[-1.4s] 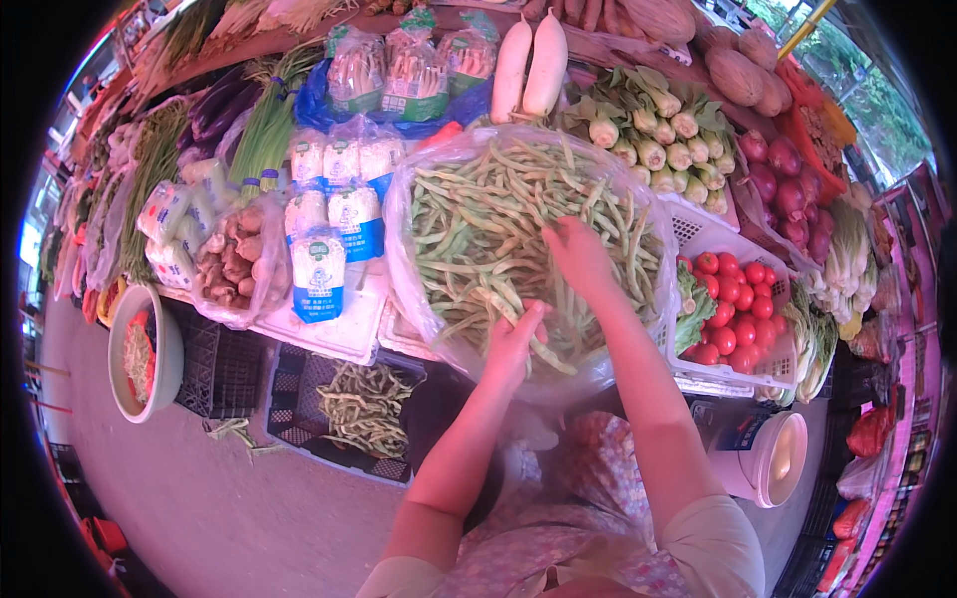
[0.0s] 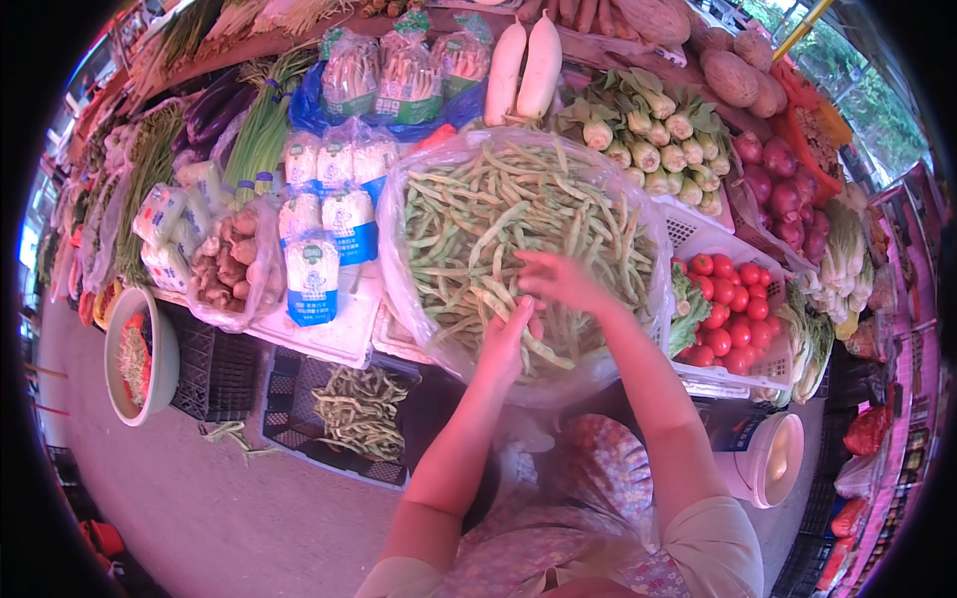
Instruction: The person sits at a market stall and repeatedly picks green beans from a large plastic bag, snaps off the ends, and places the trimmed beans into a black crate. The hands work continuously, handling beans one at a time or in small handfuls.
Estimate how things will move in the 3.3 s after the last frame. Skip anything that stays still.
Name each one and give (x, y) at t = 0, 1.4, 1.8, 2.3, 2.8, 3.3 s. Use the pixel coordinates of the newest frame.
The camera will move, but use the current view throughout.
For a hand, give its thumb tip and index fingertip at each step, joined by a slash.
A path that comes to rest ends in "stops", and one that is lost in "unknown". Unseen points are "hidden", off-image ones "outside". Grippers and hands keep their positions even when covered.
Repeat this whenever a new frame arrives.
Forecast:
handful of green beans: (516, 320) (497, 310) (492, 307) (504, 312) (488, 314) (495, 320)
left hand: (527, 301)/(541, 306) (500, 287)/(518, 285) (512, 294)/(525, 287) (514, 294)/(521, 281) (484, 291)/(496, 294) (500, 294)/(508, 288)
right hand: (529, 276)/(522, 261) (529, 296)/(538, 299) (455, 197)/(451, 170) (516, 238)/(515, 235) (465, 259)/(462, 246) (514, 306)/(511, 296)

